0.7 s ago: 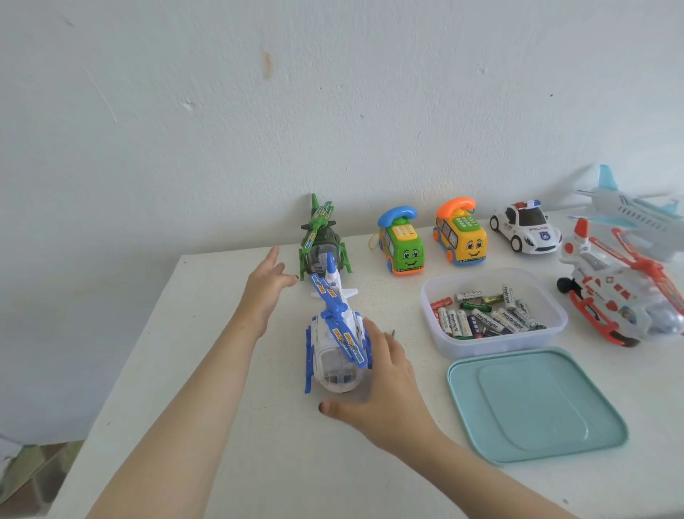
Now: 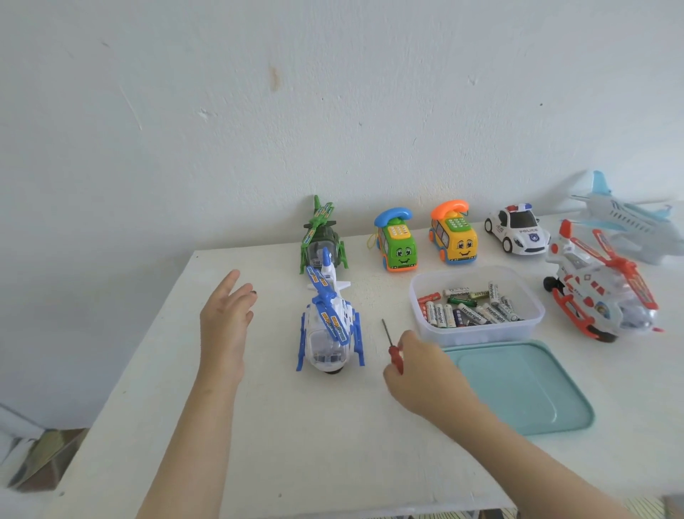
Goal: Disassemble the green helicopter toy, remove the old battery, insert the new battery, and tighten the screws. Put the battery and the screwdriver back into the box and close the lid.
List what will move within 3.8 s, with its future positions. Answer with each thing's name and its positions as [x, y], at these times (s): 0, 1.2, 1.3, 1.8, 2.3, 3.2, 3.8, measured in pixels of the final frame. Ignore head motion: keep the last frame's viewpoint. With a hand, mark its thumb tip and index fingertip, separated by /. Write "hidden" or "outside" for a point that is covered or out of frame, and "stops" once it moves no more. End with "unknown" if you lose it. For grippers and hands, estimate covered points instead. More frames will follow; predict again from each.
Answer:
red-handled screwdriver: [394, 352] [492, 318] [492, 318] [492, 318] [492, 318] hidden hidden
teal plastic lid: [517, 387] [509, 393] [512, 400] [538, 304] [478, 285] [474, 294] [472, 295]
left hand: [252, 295]/[241, 269] [430, 365]/[425, 368] [432, 369]/[431, 354] [504, 286]/[522, 272] [413, 319]/[429, 289] [428, 316]/[426, 280] [409, 272]/[402, 293]
right hand: [394, 357]/[400, 350] [565, 313]/[554, 307] [574, 314]/[567, 319] [627, 256]/[609, 285] [544, 280]/[539, 270] [536, 302]/[538, 278] [532, 275]/[537, 316]

